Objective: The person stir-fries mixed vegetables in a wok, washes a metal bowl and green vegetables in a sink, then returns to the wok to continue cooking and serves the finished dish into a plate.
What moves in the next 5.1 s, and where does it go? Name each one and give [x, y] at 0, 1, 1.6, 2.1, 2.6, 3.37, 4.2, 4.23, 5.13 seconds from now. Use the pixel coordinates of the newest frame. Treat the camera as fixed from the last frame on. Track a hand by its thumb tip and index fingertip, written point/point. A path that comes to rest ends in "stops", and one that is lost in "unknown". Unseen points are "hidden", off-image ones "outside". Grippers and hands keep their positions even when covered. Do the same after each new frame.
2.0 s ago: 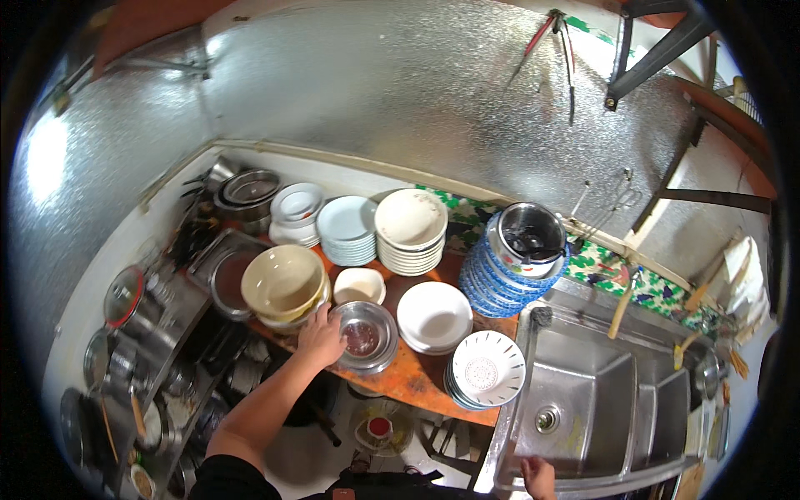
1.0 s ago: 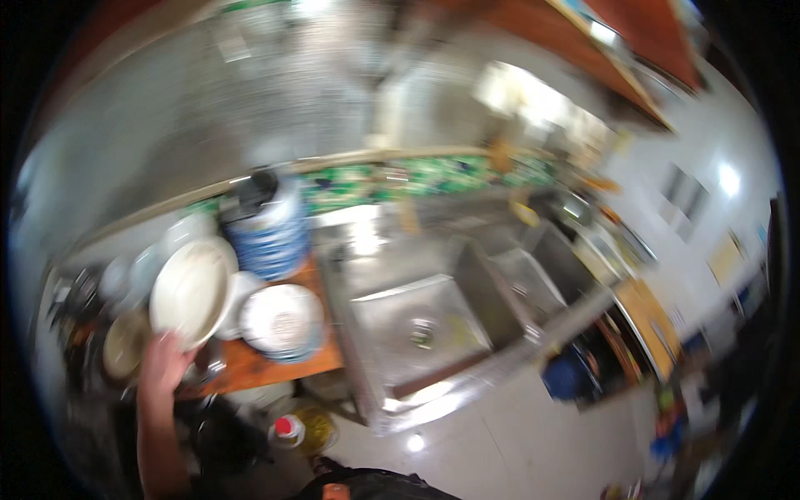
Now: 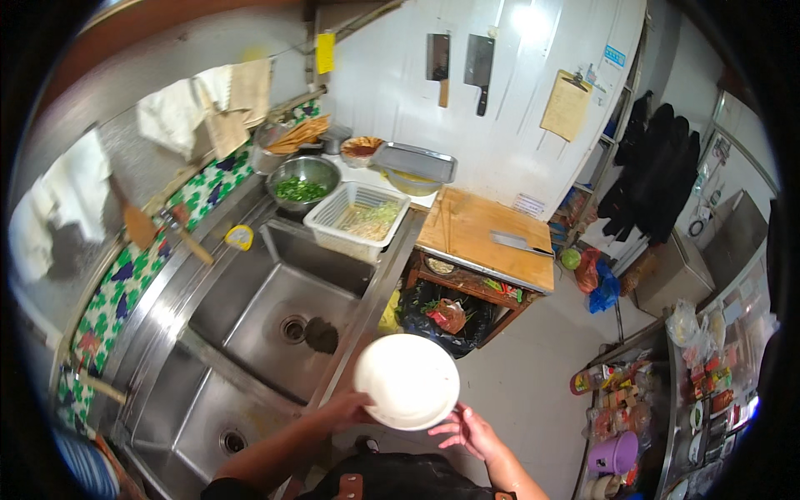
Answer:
white ceramic bowl: [406, 381] [476, 226] stops
perforated steel colander bowl: [302, 184] [304, 190] [259, 215] [323, 220] [370, 180] [382, 183] [383, 175] [383, 175] [347, 203]
handful of chopped greens: hidden hidden hidden hidden hidden [400, 160] [470, 250] [469, 250] hidden
bunch of chopped greens: [300, 190] [301, 198] [260, 223] [318, 235] [356, 180] [377, 187] [383, 178] [383, 178] [344, 213]
left hand: [375, 402]/[382, 392] [282, 218]/[284, 226] [249, 263]/[251, 264] [329, 295]/[322, 295] [368, 236]/[361, 233] [365, 235]/[365, 237] [348, 233]/[349, 233] [348, 234]/[348, 234] [348, 279]/[340, 279]
right hand: [463, 408]/[445, 401] [489, 278]/[480, 291] [424, 251]/[422, 256] [291, 241]/[276, 222] [370, 232]/[338, 211] [403, 170]/[396, 154] [479, 256]/[474, 252] [477, 256]/[473, 253] [324, 210]/[317, 201]

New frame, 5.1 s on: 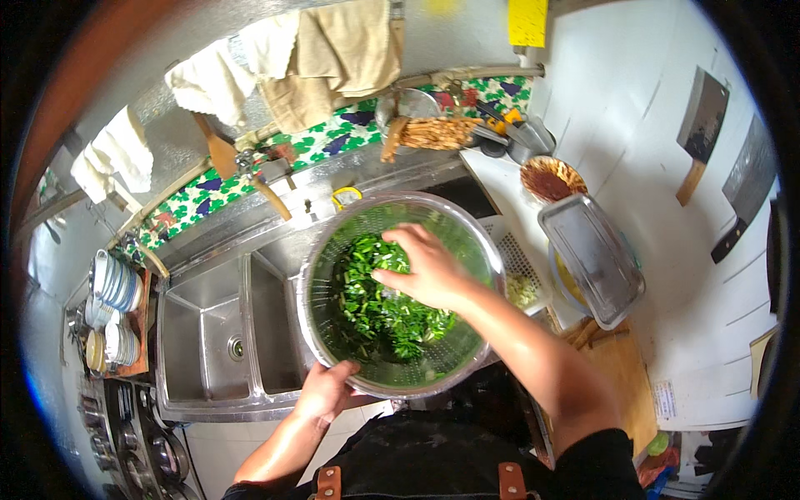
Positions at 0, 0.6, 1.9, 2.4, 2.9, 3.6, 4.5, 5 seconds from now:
perforated steel colander bowl: [400, 295] [348, 256] [317, 269] [317, 263] [374, 245] [355, 249] [365, 257] [359, 256]
bunch of chopped greens: [388, 304] [338, 294] [426, 252] [429, 275] hidden hidden hidden hidden
left hand: [354, 363]/[356, 351] [318, 326]/[310, 299] [306, 327]/[305, 315] [305, 327]/[305, 316] [347, 320]/[350, 316] [318, 328]/[317, 311] [312, 338]/[314, 315] [311, 334]/[313, 312]
right hand: [383, 271]/[395, 246] [329, 277]/[349, 245] [411, 266]/[425, 243] [429, 281]/[429, 278] [337, 221]/[349, 201] [341, 299]/[346, 295] [337, 306]/[328, 312] [352, 287]/[342, 293]

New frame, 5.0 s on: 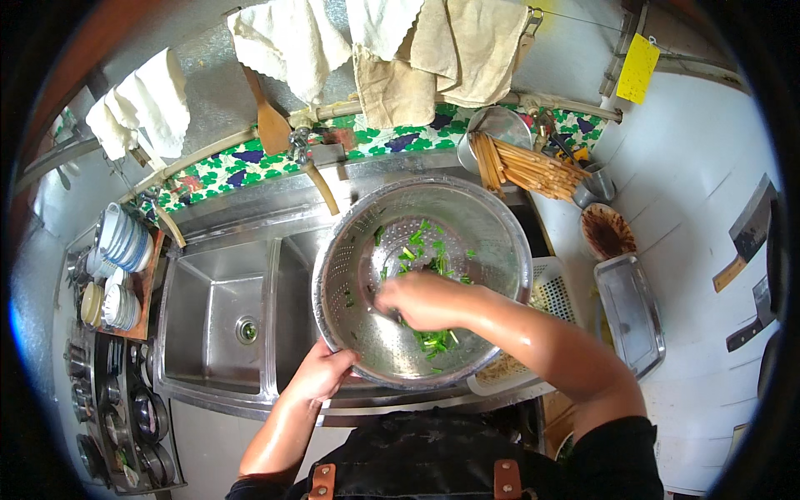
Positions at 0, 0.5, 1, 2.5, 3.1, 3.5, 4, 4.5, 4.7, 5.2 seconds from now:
perforated steel colander bowl: [422, 281] [422, 278] [431, 274] [440, 266] [442, 271] [442, 259] [441, 255] [465, 253] [460, 262] [486, 257]
left hand: [356, 358]/[359, 332] [354, 354]/[359, 329] [362, 350]/[368, 335] [367, 347]/[368, 313] [365, 348]/[364, 308] [369, 341]/[360, 295] [371, 333]/[367, 297] [382, 332]/[376, 288] [379, 343]/[367, 283] [404, 324]/[391, 259]
right hand: [410, 315]/[397, 318] [402, 331]/[382, 340] [402, 314]/[391, 307] [412, 296]/[396, 292] [460, 245]/[445, 228] [467, 249]/[459, 238] [454, 269]/[431, 258] [412, 299]/[409, 284] [430, 302]/[423, 292] [468, 257]/[479, 239]

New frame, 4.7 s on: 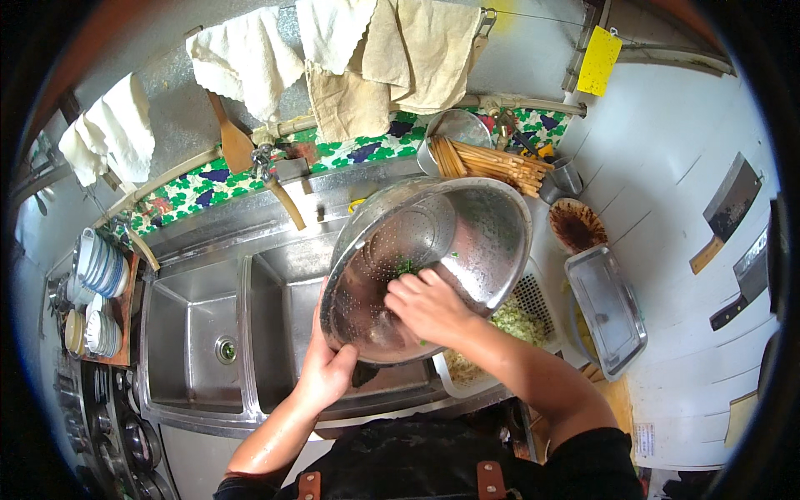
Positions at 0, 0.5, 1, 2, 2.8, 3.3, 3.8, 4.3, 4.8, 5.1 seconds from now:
perforated steel colander bowl: [425, 269] [450, 262] [472, 246] [460, 255] [447, 251] [380, 250] [251, 269] [310, 317] [323, 299] [323, 303]
left hand: [351, 354]/[334, 296] [374, 334]/[355, 271] [395, 310]/[387, 255] [384, 336]/[363, 284] [381, 337]/[358, 300] [362, 352]/[354, 347] [283, 378]/[274, 369] [294, 370]/[286, 356] [307, 337]/[310, 332] [308, 335]/[311, 334]
right hand: [399, 311]/[392, 301] [433, 263]/[444, 244] [431, 299]/[429, 285] [445, 292]/[445, 275] [471, 341]/[466, 311] [471, 337]/[477, 304] [478, 299]/[474, 288] [286, 204]/[280, 175] [333, 206]/[333, 210] [329, 249]/[329, 251]

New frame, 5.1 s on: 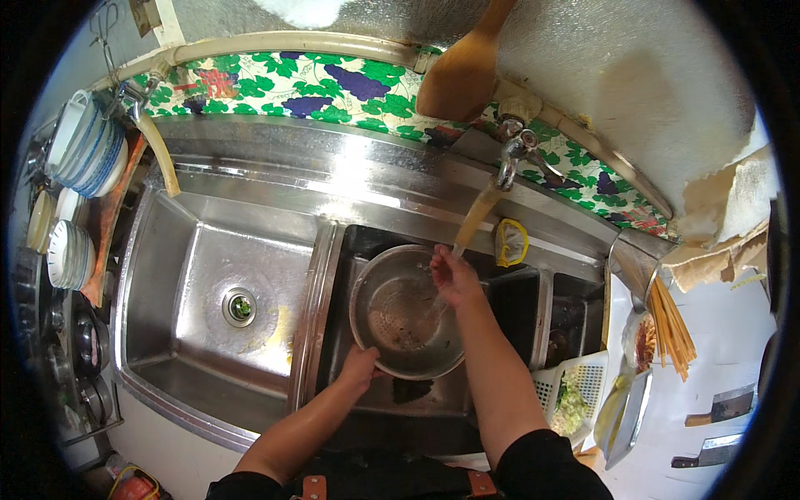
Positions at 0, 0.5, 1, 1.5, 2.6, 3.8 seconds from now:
perforated steel colander bowl: [409, 312] [411, 309] [429, 325] [453, 328] [427, 321] [441, 319]
left hand: [380, 349]/[376, 341] [373, 349]/[359, 323] [392, 358]/[392, 354] [400, 358]/[405, 354] [390, 343]/[381, 312] [397, 328]/[391, 290]
right hand: [443, 252]/[437, 249] [458, 279]/[455, 271] [481, 237]/[478, 226] [448, 261]/[440, 263] [531, 182]/[539, 168] [499, 191]/[517, 189]

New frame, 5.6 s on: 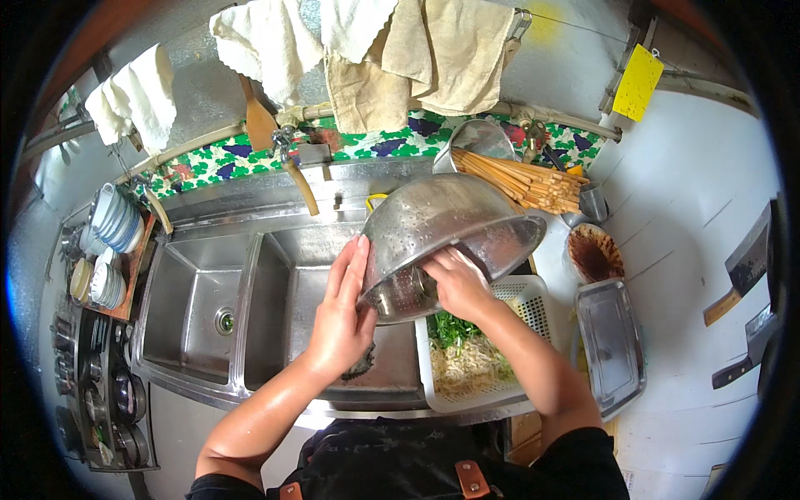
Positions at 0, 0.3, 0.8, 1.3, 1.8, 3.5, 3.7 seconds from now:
perforated steel colander bowl: [446, 244] [450, 249] [424, 266] [332, 261] [186, 282] hidden hidden
left hand: [360, 307]/[364, 236] [362, 319]/[361, 258] [335, 333]/[319, 283] [275, 350]/[250, 311] [188, 354]/[174, 331] [186, 487]/[203, 491] outside
right hand: [439, 281]/[419, 261] [445, 322]/[440, 303] [441, 341]/[443, 311] [323, 376]/[306, 332] [291, 351]/[258, 315] unknown

